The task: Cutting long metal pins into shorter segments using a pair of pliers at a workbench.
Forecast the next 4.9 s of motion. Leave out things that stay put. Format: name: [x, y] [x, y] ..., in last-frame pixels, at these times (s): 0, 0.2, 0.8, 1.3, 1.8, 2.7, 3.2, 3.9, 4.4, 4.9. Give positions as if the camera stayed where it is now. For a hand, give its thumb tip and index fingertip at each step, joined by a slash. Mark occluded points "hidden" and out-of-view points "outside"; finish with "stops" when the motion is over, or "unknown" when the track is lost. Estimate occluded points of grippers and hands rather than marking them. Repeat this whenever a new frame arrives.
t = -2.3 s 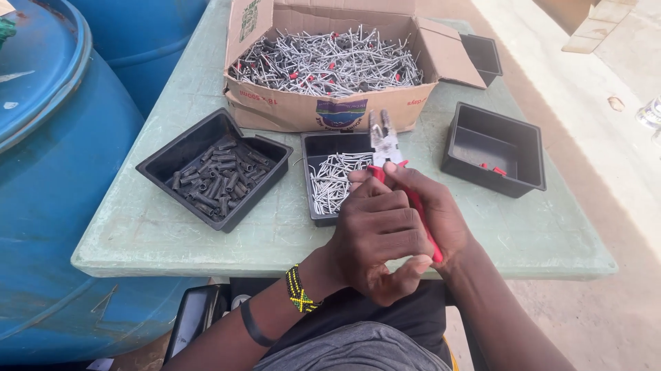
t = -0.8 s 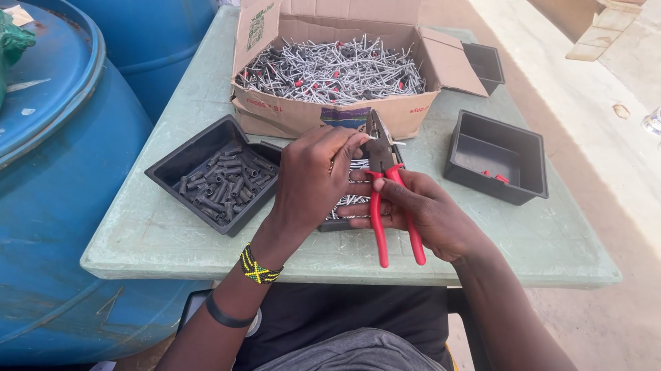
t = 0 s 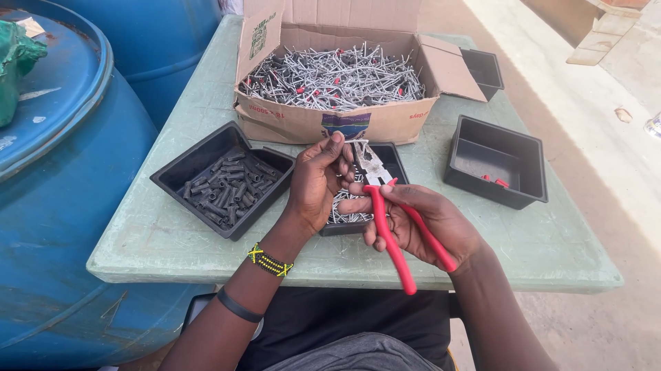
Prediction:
red-handled pliers: [379, 185] [393, 177] [406, 165] [426, 155] [412, 166] [404, 173] [389, 196] [393, 191] [388, 193] [396, 181]
bent metal pin: hidden hidden hidden hidden hidden [357, 108] [358, 125] [377, 160] [380, 168] [378, 155]
left hand: [340, 135]/[352, 157] [336, 127]/[351, 151] [328, 145]/[343, 125] [338, 80]/[365, 77] [370, 80]/[373, 89] [349, 114]/[364, 101] [343, 130]/[350, 127] [365, 157]/[362, 157] [370, 163]/[362, 164] [398, 162]/[389, 137]
right hand: [384, 186]/[353, 200] [392, 184]/[364, 176] [412, 167]/[372, 167] [428, 159]/[390, 152] [419, 164]/[378, 162] [423, 214]/[374, 172] [407, 234]/[369, 181] [409, 224]/[380, 173] [396, 220]/[364, 189] [391, 187]/[376, 195]

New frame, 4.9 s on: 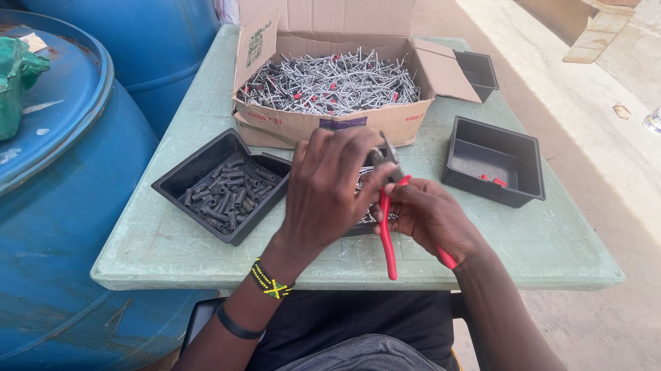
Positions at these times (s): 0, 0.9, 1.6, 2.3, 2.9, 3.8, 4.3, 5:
red-handled pliers: [393, 181] [376, 170] [367, 160] [369, 167] [381, 169] [392, 177] [404, 168] [406, 169]
bent metal pin: [373, 156] [369, 131] [363, 121] [355, 134] [354, 124] [344, 150] [368, 136] [359, 140]
left hand: [392, 162]/[382, 139] [466, 307]/[437, 263] [445, 248]/[419, 246] [342, 133]/[343, 126] [336, 127]/[342, 134] [324, 149]/[331, 147] [357, 152]/[372, 166] [352, 146]/[354, 129]
right hand: [387, 188]/[372, 196] [364, 173]/[371, 195] [358, 163]/[362, 177] [375, 201]/[335, 175] [374, 194]/[342, 177] [396, 194]/[395, 168] [396, 192]/[381, 193] [404, 192]/[385, 186]

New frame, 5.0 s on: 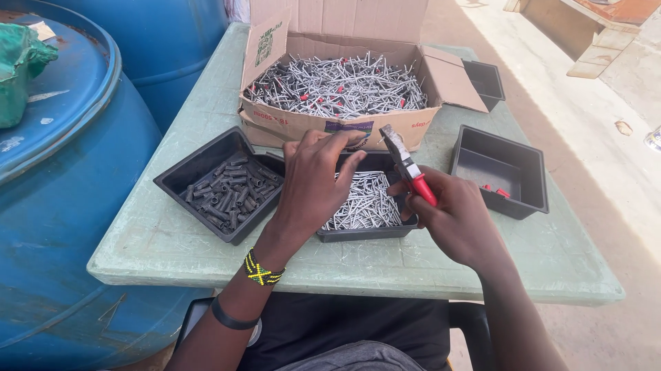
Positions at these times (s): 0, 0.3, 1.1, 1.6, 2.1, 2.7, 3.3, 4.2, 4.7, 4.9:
red-handled pliers: [415, 177] [403, 185] [413, 196] [465, 181] [449, 189] [433, 194] [424, 240] [434, 221] stops
small red plastic sleeve: hidden hidden hidden hidden [340, 90] [348, 76] [487, 125] [481, 170] stops
left hand: [362, 152]/[364, 134] [369, 150]/[368, 153] [372, 146]/[372, 159] [350, 150]/[342, 134] [306, 85]/[314, 83] [348, 71]/[345, 71] [489, 108]/[475, 122] [323, 104]/[329, 105] [317, 98]/[322, 100] [321, 102]/[325, 102]
right hand: [412, 201]/[393, 193] [405, 207]/[385, 199] [417, 214]/[388, 204] [470, 204]/[434, 174] [457, 195]/[422, 185] [443, 206]/[404, 193] [457, 262]/[401, 234] [437, 199]/[431, 187] [344, 102]/[332, 100] [344, 104]/[335, 98]

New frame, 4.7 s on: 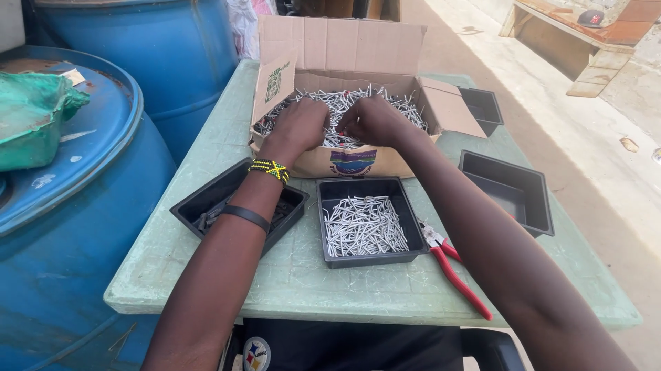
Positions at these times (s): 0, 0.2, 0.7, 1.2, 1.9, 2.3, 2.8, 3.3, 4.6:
small red plastic sleeve: [343, 133] [342, 133] [418, 107] [490, 191] hidden hidden hidden hidden hidden
left hand: [320, 127]/[325, 129] [325, 131]/[328, 130] [336, 137]/[346, 135] [340, 141]/[346, 136] [325, 127]/[333, 134] [322, 124]/[332, 134] [323, 125]/[331, 135] [327, 128]/[336, 135] [347, 121]/[346, 121]
right hand: [346, 131]/[335, 129] [346, 132]/[337, 127] [422, 104]/[422, 109] [516, 166]/[492, 167] [349, 140]/[344, 132] [350, 132]/[343, 129] [340, 135]/[337, 133] [349, 131]/[350, 126] [349, 128]/[347, 116]

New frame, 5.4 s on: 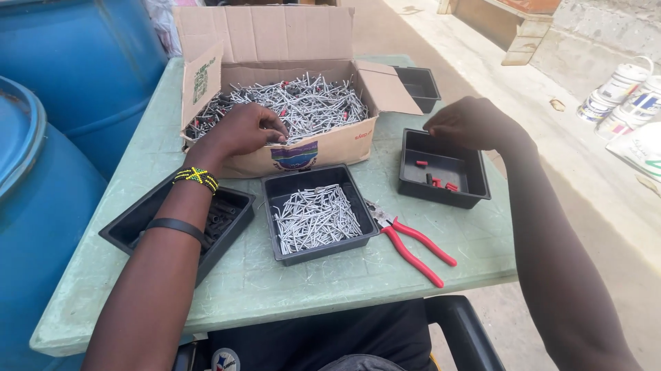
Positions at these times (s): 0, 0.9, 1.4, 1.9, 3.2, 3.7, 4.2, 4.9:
small black plastic sleeve: [429, 178] [417, 169] [411, 165] hidden hidden hidden hidden hidden
left hand: [285, 138]/[289, 134] [286, 135]/[289, 134] [285, 136]/[289, 135] [282, 134]/[286, 130] [272, 128]/[268, 112] [255, 122]/[274, 119] [252, 129]/[284, 129] [252, 119]/[271, 106]
right hand: [430, 129]/[428, 123] [415, 186]/[411, 185] [416, 159]/[418, 161] [416, 156]/[417, 151] [268, 141]/[271, 108] [285, 131]/[289, 117] [296, 121]/[281, 111] [307, 107]/[285, 110]

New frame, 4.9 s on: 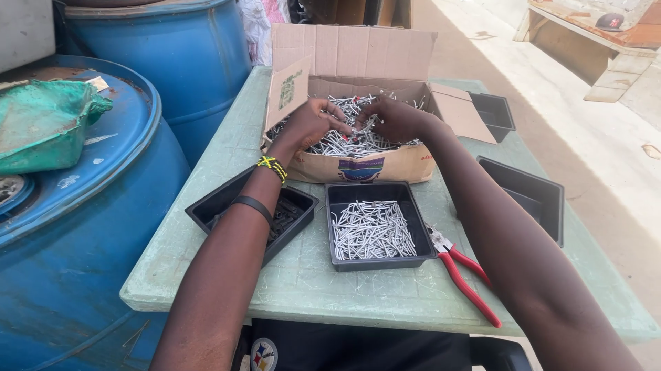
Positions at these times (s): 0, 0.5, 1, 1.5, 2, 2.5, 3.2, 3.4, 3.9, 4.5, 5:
small red plastic sleeve: hidden hidden hidden hidden hidden [357, 109] [353, 104] [368, 106] [416, 117] [510, 144] [543, 223]
left hand: [325, 130]/[344, 120] [344, 137]/[347, 140] [342, 120]/[346, 121] [339, 126]/[341, 126] [343, 120]/[347, 118] [348, 112]/[353, 105] [350, 110]/[352, 103] [365, 114]/[366, 106] [410, 121]/[413, 110] [414, 139]/[428, 117] [377, 160]/[388, 137]
right hand: [376, 125]/[355, 125] [366, 134]/[354, 135] [350, 130]/[359, 132] [347, 133]/[354, 137] [346, 121]/[354, 119] [352, 112]/[348, 112] [376, 133]/[371, 127] [380, 111]/[369, 87] [413, 123]/[411, 112] [508, 156]/[505, 138] [384, 164]/[380, 151]

